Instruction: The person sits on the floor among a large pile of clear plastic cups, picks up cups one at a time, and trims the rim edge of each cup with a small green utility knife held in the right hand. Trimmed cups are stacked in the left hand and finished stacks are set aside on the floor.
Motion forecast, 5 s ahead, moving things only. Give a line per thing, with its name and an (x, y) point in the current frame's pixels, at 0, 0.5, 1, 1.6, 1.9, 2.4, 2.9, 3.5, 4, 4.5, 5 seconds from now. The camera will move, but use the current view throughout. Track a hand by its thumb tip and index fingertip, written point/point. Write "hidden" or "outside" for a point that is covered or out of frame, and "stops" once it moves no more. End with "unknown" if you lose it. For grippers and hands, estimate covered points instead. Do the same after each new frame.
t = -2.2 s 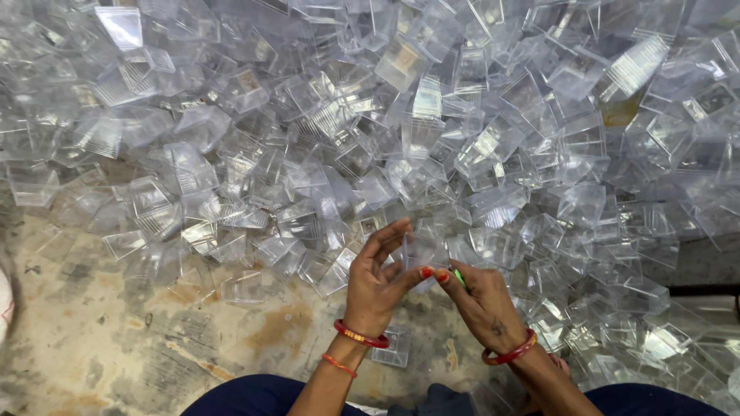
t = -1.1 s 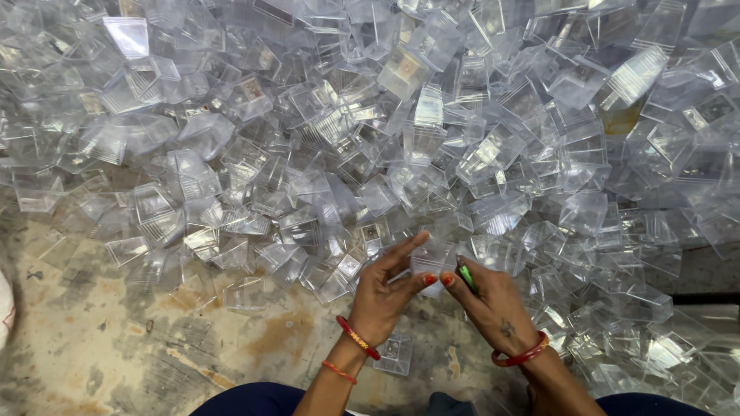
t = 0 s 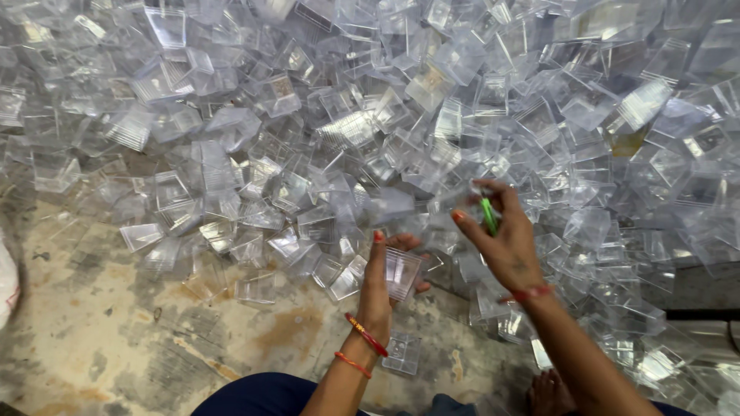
green utility knife: (488, 214) (487, 287) (473, 292) (461, 302) (460, 307) (455, 309) (461, 291) (459, 301) (479, 284) (494, 283) (486, 283)
stack of clear plastic cups: (400, 273) (453, 297) (430, 288) (422, 284) (421, 283) (423, 286) (423, 297) (422, 295) (435, 285) (443, 287) (447, 285)
left hand: (380, 239)/(410, 238) (450, 284)/(459, 266) (431, 267)/(439, 255) (438, 279)/(429, 256) (435, 276)/(425, 252) (425, 274)/(417, 251) (408, 258)/(427, 268) (409, 255)/(428, 267) (424, 260)/(442, 258) (469, 308)/(454, 251) (470, 311)/(457, 245)
right hand: (456, 219)/(477, 185) (489, 264)/(476, 292) (453, 293)/(468, 307) (441, 301)/(458, 311) (441, 301)/(452, 309) (436, 305)/(457, 321) (437, 318)/(452, 289) (433, 314)/(454, 308) (446, 297)/(463, 284) (468, 308)/(455, 258) (457, 308)/(448, 265)

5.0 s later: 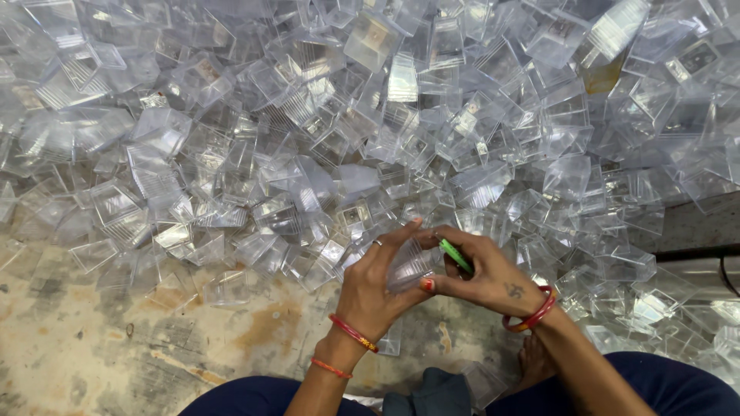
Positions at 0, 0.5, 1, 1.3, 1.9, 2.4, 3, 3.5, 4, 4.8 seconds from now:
green utility knife: (454, 254) (463, 252) (466, 252) (464, 251) (475, 247) (472, 249) (474, 247) (469, 250) (485, 243) (496, 227)
stack of clear plastic cups: (412, 262) (413, 269) (414, 272) (415, 270) (411, 269) (410, 270) (413, 270) (414, 270) (404, 268) (370, 258)
clear square plastic cup: hidden hidden hidden hidden (434, 260) (433, 262) (435, 263) (434, 264) (449, 256) (456, 233)
left hand: (438, 286)/(415, 220) (441, 291)/(416, 248) (434, 290)/(416, 257) (446, 293)/(415, 254) (438, 286)/(412, 245) (435, 285)/(417, 238) (435, 287)/(419, 235) (446, 288)/(418, 240) (439, 284)/(413, 239) (406, 257)/(370, 207)
right hand: (424, 285)/(415, 240) (435, 291)/(422, 240) (439, 291)/(423, 238) (440, 291)/(424, 237) (447, 288)/(429, 236) (442, 289)/(427, 233) (446, 290)/(430, 232) (445, 294)/(428, 235) (454, 288)/(439, 230) (462, 244)/(461, 201)

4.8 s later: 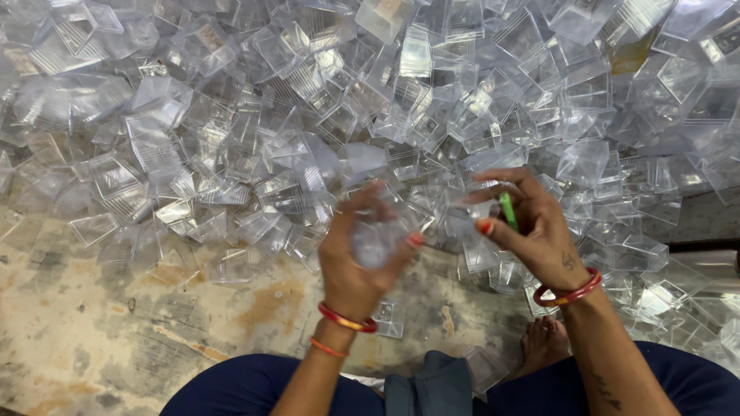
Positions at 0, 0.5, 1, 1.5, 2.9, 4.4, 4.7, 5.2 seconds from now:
green utility knife: (508, 210) (448, 301) (442, 221) (465, 209) (471, 200) (444, 134) (445, 171) (438, 108)
stack of clear plastic cups: (377, 239) (336, 240) (358, 248) (392, 258) (412, 262) (392, 241) (399, 240) (379, 235)
clear square plastic cup: (465, 216) (424, 271) (389, 318) stops
left hand: (414, 238)/(378, 187) (301, 201)/(319, 185) (324, 200)/(362, 211) (378, 208)/(397, 205) (421, 232)/(413, 207) (383, 202)/(397, 199) (389, 204)/(387, 189) (370, 196)/(375, 186)
right hand: (472, 228)/(472, 184) (380, 347)/(367, 301) (411, 227)/(434, 226) (434, 209)/(430, 204) (448, 203)/(445, 206) (413, 146)/(422, 126) (418, 172)/(414, 171) (394, 105)/(398, 110)

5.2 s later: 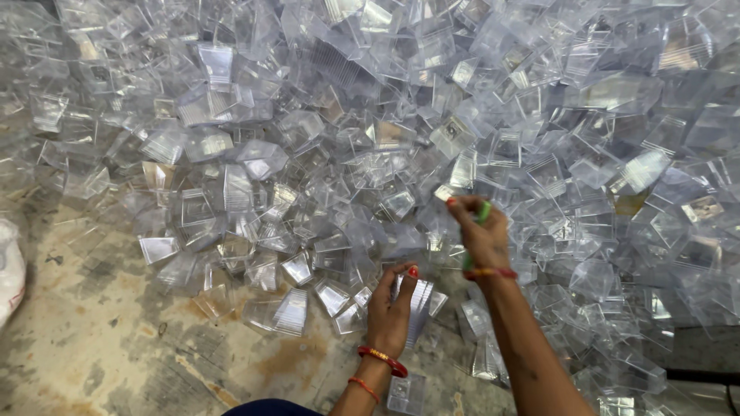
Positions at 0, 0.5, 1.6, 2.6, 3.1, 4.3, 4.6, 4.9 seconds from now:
green utility knife: (482, 213) (456, 275) (465, 193) (405, 215) (412, 245) (533, 324) (490, 350) (457, 304)
stack of clear plastic cups: (415, 310) (437, 322) (408, 301) (394, 301) (381, 305) (409, 357) outside (392, 370)
left hand: (415, 273)/(416, 265) (437, 285)/(434, 272) (394, 268)/(401, 260) (378, 269)/(380, 258) (359, 263)/(362, 253) (418, 332)/(407, 290) outside/(432, 361) (396, 346)/(387, 308)
right hand: (447, 203)/(447, 206) (443, 270)/(439, 281) (410, 214)/(404, 209) (366, 219)/(376, 223) (379, 254)/(388, 250) (492, 314)/(482, 309) (460, 347)/(456, 361) (436, 307)/(454, 279)

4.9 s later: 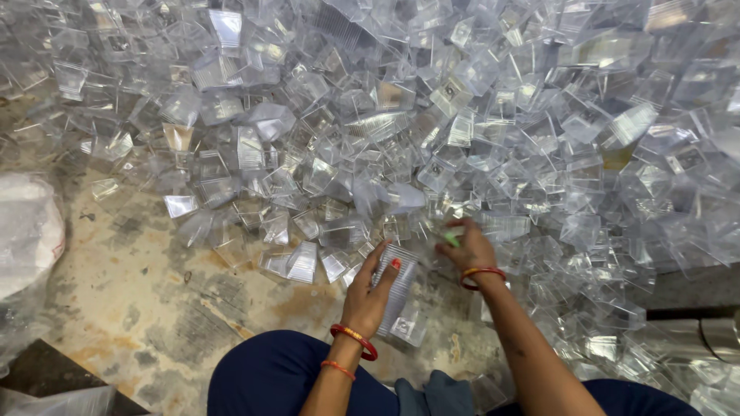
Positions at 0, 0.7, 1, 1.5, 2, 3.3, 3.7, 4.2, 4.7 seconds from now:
green utility knife: (451, 239) (443, 265) (454, 248) (454, 251) (505, 264) (509, 257) (492, 277) (489, 281) (500, 283)
stack of clear plastic cups: (394, 288) (402, 282) (399, 284) (416, 288) (452, 270) (489, 235) (486, 239) (495, 244) (495, 252)
left hand: (397, 266)/(389, 240) (405, 262)/(396, 237) (402, 259)/(390, 234) (422, 272)/(416, 238) (460, 261)/(458, 225) (478, 261)/(469, 217) (482, 268)/(466, 215) (480, 275)/(476, 213) (474, 258)/(479, 231)
right hand: (432, 242)/(449, 219) (429, 278)/(439, 262) (435, 253)/(437, 248) (434, 249)/(427, 254) (477, 261)/(470, 245) (536, 218)/(502, 205) (547, 220)/(487, 218) stops

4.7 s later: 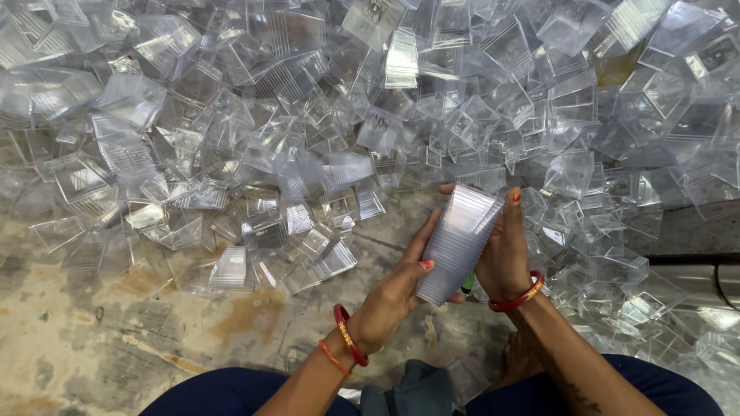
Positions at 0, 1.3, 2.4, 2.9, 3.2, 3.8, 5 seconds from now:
stack of clear plastic cups: (458, 244) (455, 245) (446, 244) (441, 244) (439, 244) (435, 244) (429, 247)
left hand: (428, 264)/(437, 215) (428, 254)/(432, 211) (424, 251)/(426, 216) (422, 248)/(424, 216) (422, 245)/(425, 217) (425, 246)/(424, 220) (427, 247)/(417, 222)
right hand: (525, 191)/(448, 192) (514, 195)/(442, 194) (499, 196)/(432, 195) (494, 198)/(429, 196) (493, 200)/(429, 196) (487, 204)/(426, 199) (480, 209)/(421, 201)

